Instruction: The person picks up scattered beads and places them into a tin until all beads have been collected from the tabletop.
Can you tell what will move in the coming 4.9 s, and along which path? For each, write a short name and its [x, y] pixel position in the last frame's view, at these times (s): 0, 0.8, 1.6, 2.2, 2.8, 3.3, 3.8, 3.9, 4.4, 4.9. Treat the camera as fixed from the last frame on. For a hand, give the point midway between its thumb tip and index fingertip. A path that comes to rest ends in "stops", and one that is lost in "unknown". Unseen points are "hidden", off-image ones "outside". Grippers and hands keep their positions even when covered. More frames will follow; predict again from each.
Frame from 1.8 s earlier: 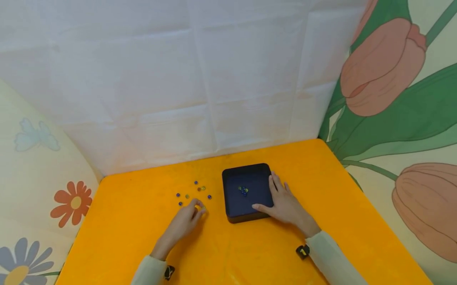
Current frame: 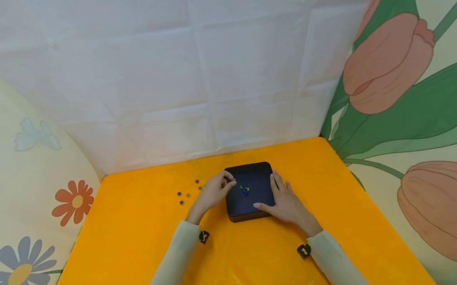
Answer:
green glass bead: [234, 180] [245, 172] [255, 169] [248, 170] [248, 171] [252, 184] stops
left hand: [227, 181] [239, 173] [249, 168] [250, 168] [249, 171] [249, 169] [247, 167] [247, 167] [228, 177] [201, 185]

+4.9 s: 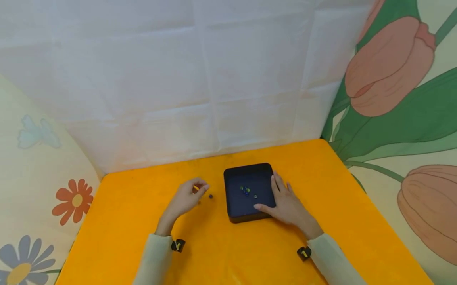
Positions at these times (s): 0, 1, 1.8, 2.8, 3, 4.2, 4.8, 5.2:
blue glass bead: [182, 203] [182, 203] [181, 202] [181, 203] [181, 203] [183, 200] [196, 194] [205, 187]
left hand: [202, 187] [175, 205] [173, 203] [174, 205] [174, 205] [177, 202] [189, 195] [199, 188]

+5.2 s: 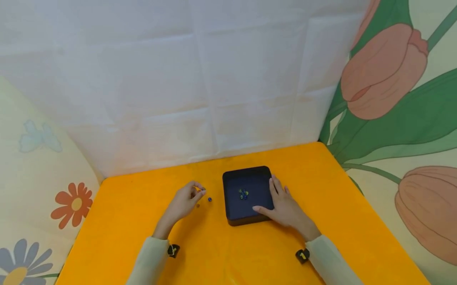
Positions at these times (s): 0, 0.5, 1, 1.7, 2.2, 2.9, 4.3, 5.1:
blue glass bead: [204, 189] [217, 181] [227, 179] [242, 173] [249, 172] [254, 172] hidden hidden
left hand: [198, 191] [212, 183] [222, 180] [236, 175] [241, 174] [248, 174] [252, 171] [239, 168]

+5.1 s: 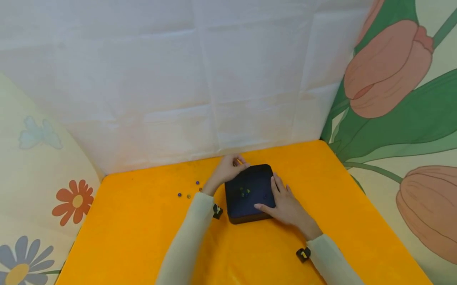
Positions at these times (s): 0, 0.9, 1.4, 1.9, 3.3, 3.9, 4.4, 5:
left hand: [239, 165] [198, 185] [178, 192] [170, 196] [173, 196] [173, 196] [173, 196] [178, 191]

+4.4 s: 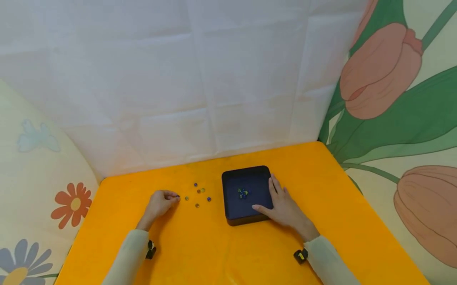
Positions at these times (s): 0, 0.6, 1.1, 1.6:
blue glass bead: [178, 197] [183, 191] [195, 184] [209, 176]
left hand: [171, 198] [176, 193] [189, 187] [203, 178]

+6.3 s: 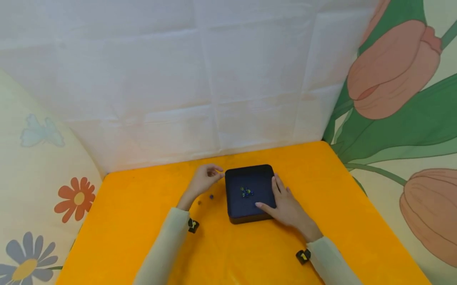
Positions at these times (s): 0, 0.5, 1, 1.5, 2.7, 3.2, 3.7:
left hand: [216, 173] [189, 183] [182, 189] [182, 194] stops

